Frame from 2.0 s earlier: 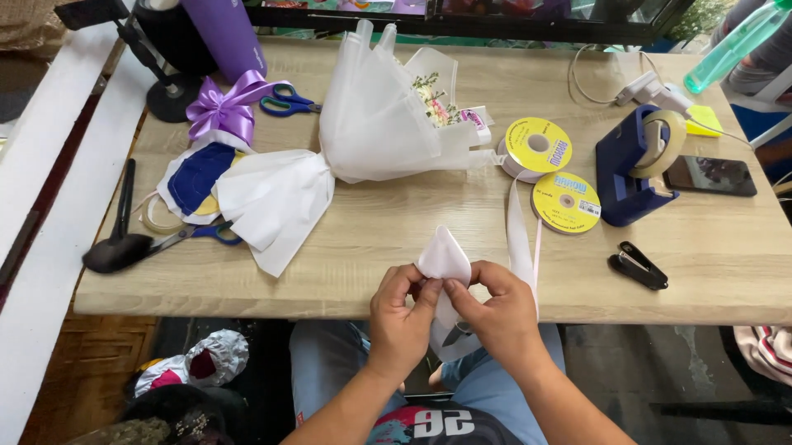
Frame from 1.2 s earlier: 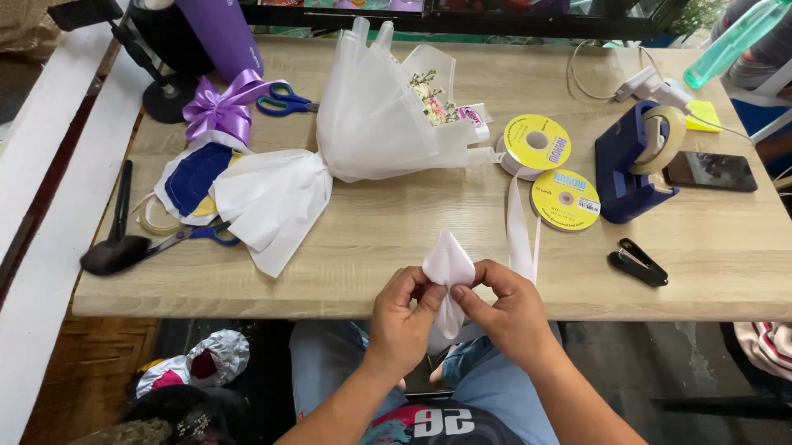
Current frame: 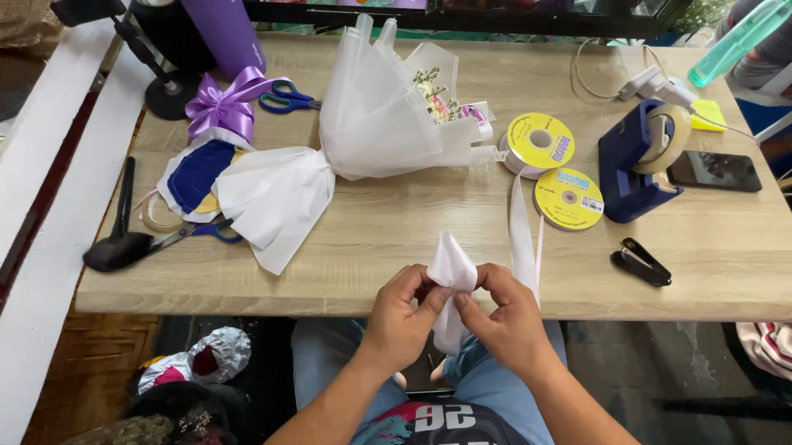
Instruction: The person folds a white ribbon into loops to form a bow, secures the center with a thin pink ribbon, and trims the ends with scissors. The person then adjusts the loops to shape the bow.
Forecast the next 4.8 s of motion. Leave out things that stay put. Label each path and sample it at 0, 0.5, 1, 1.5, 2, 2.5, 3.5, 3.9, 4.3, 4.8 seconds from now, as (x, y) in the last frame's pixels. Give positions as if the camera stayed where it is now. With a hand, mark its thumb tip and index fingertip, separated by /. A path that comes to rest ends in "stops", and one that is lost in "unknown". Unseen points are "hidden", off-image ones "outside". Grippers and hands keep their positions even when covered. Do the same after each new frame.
left hand: (447, 287)/(446, 292) (447, 290)/(447, 292) (451, 293)/(457, 290) (454, 290)/(453, 294) (457, 295)/(462, 294) (456, 290)/(456, 292) (453, 286)/(444, 293) (434, 276)/(439, 275) (442, 286)/(436, 291) (457, 294)/(458, 293)
right hand: (461, 297)/(463, 290) (462, 297)/(468, 290) (462, 296)/(467, 290) (466, 299)/(471, 289) (469, 299)/(473, 292) (469, 297)/(471, 291) (469, 291)/(469, 281) (456, 328)/(449, 282) (472, 324)/(452, 287) (476, 335)/(460, 295)

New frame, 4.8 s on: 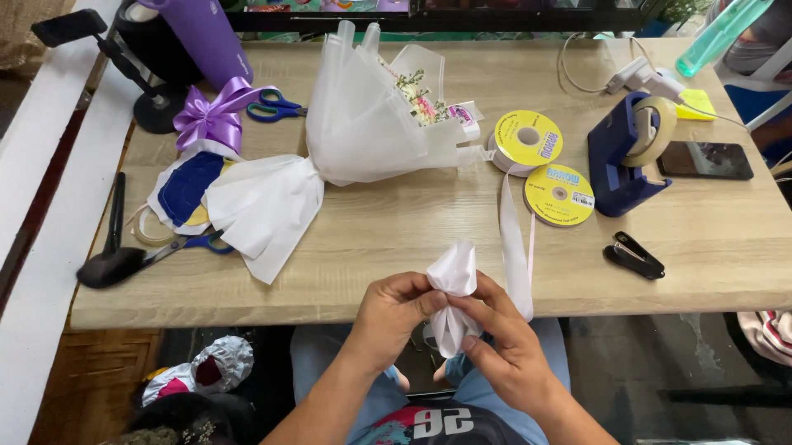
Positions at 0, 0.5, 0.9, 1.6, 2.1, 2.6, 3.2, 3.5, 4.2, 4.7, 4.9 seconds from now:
white satin ribbon bow: (450, 295) (448, 293) (468, 309) (464, 328) (435, 289) (429, 292) (424, 309) (452, 306) (454, 301) (456, 293) (455, 291)
left hand: (447, 296)/(448, 295) (438, 296)/(442, 291) (452, 313)/(455, 308) (449, 315)/(461, 307) (428, 284)/(433, 283) (415, 285)/(416, 289) (406, 292)/(420, 290) (430, 295)/(446, 293) (437, 289)/(437, 297) (442, 281)/(439, 287) (441, 278)/(439, 284)
right hand: (466, 337)/(448, 298) (483, 328)/(466, 303) (496, 254)/(458, 261) (447, 306)/(426, 287) (459, 318)/(440, 290) (470, 327)/(477, 328) (518, 319)/(485, 317) (473, 298)/(482, 265) (480, 297)/(486, 290) (469, 290)/(469, 280) (472, 305)/(471, 311)

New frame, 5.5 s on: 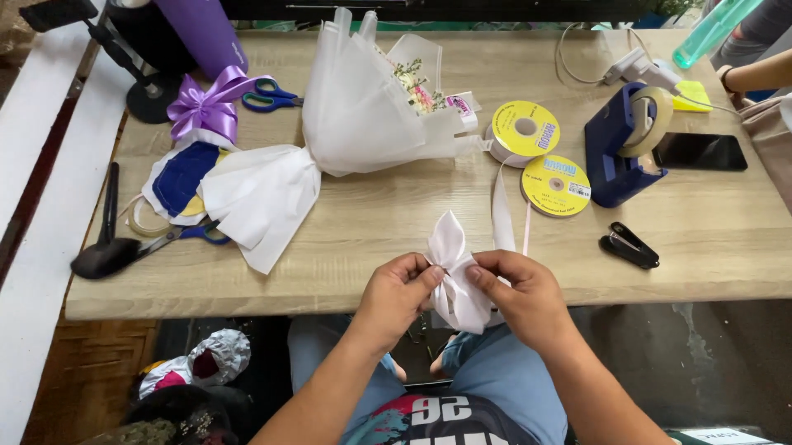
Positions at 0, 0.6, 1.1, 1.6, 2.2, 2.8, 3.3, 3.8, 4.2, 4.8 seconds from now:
left hand: (441, 268)/(440, 278) (437, 265)/(436, 274) (440, 262)/(441, 272) (448, 266)/(446, 275) (445, 270)/(445, 278) (446, 267)/(445, 274) (453, 280)/(449, 284) (454, 286)/(457, 286) (454, 284)/(458, 288) (448, 283)/(460, 283)
right hand: (468, 273)/(465, 264) (454, 279)/(456, 267) (459, 274)/(459, 269) (461, 275)/(464, 270) (458, 273)/(467, 274) (459, 281)/(469, 278) (466, 285)/(470, 282) (465, 291)/(477, 292) (469, 290)/(472, 291) (462, 291)/(469, 293)

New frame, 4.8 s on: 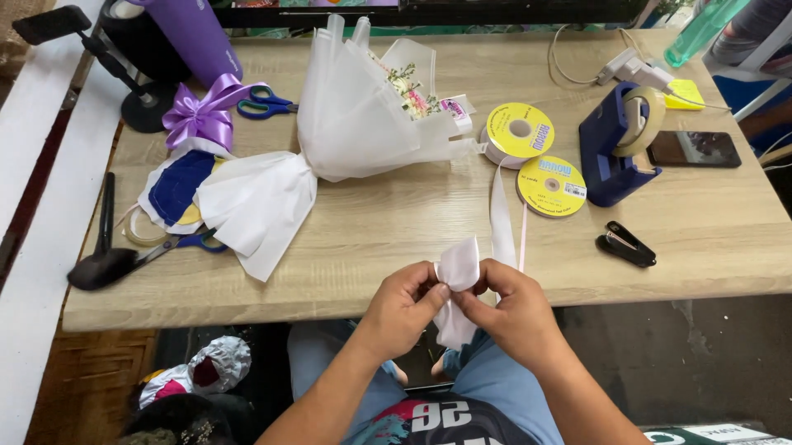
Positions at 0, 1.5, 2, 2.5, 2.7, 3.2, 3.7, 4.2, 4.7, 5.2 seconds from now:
white satin ribbon bow: (455, 288) (453, 281) (455, 278) (444, 275) (448, 279) (457, 290) (448, 281) (446, 290) (443, 297) (442, 303)
left hand: (446, 287)/(458, 287) (448, 284)/(447, 295) (451, 286)/(445, 300) (433, 279)/(434, 285) (437, 281)/(435, 294) (450, 299)/(444, 302) (437, 281)/(438, 286) (432, 280)/(435, 280) (430, 286)/(431, 291) (428, 298)/(425, 305)
right hand: (460, 295)/(466, 296) (462, 288)/(466, 287) (463, 287)/(467, 285) (458, 325)/(447, 283) (466, 323)/(450, 287) (485, 330)/(456, 299) (489, 316)/(468, 277) (492, 321)/(474, 292) (478, 336)/(464, 313) (471, 310)/(466, 303)

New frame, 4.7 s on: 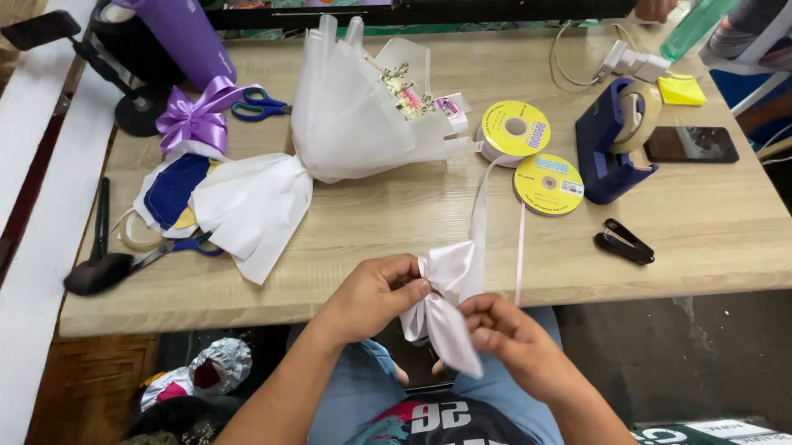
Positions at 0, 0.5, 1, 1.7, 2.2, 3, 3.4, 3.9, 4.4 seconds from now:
white satin ribbon bow: (441, 297) (439, 303) (443, 303) (429, 286) (444, 285) (440, 285) (440, 281) (432, 276) (440, 279)
left hand: (426, 286)/(428, 291) (424, 298)/(422, 305) (432, 305)/(430, 304) (408, 277)/(421, 271) (419, 280)/(428, 278) (423, 288)/(427, 290) (421, 276)/(422, 282) (408, 276)/(410, 271) (421, 287)/(421, 287)
right hand: (476, 335)/(461, 312) (468, 309)/(463, 302) (478, 304)/(483, 291) (545, 257)/(543, 249) (458, 262)/(477, 273) (487, 254)/(478, 259) (445, 289)/(446, 290) (465, 313)/(469, 312) (448, 290)/(441, 282)

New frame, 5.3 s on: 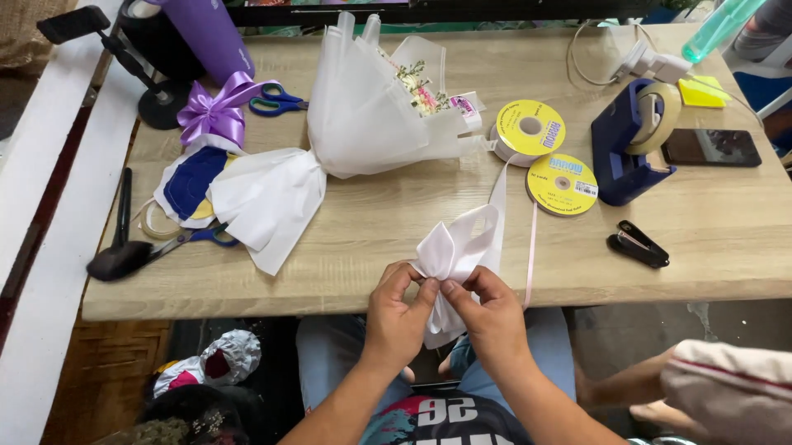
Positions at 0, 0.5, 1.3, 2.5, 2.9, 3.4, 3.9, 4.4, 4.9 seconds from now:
white satin ribbon bow: (449, 272) (451, 272) (452, 274) (461, 270) (458, 273) (462, 280) (470, 286) (472, 288) (472, 294)
left hand: (434, 281)/(435, 280) (432, 282)/(432, 283) (436, 280)/(437, 277) (447, 274)/(441, 275) (441, 275)/(436, 278) (447, 286)/(446, 283) (450, 288)/(451, 290) (453, 290)/(448, 292) (460, 292)/(459, 295)
right hand: (447, 284)/(446, 283) (447, 289)/(448, 276) (451, 291)/(452, 280) (463, 274)/(465, 272) (451, 292)/(454, 270) (459, 286)/(462, 271) (464, 293)/(455, 290) (464, 296)/(462, 288) (463, 304)/(470, 281)

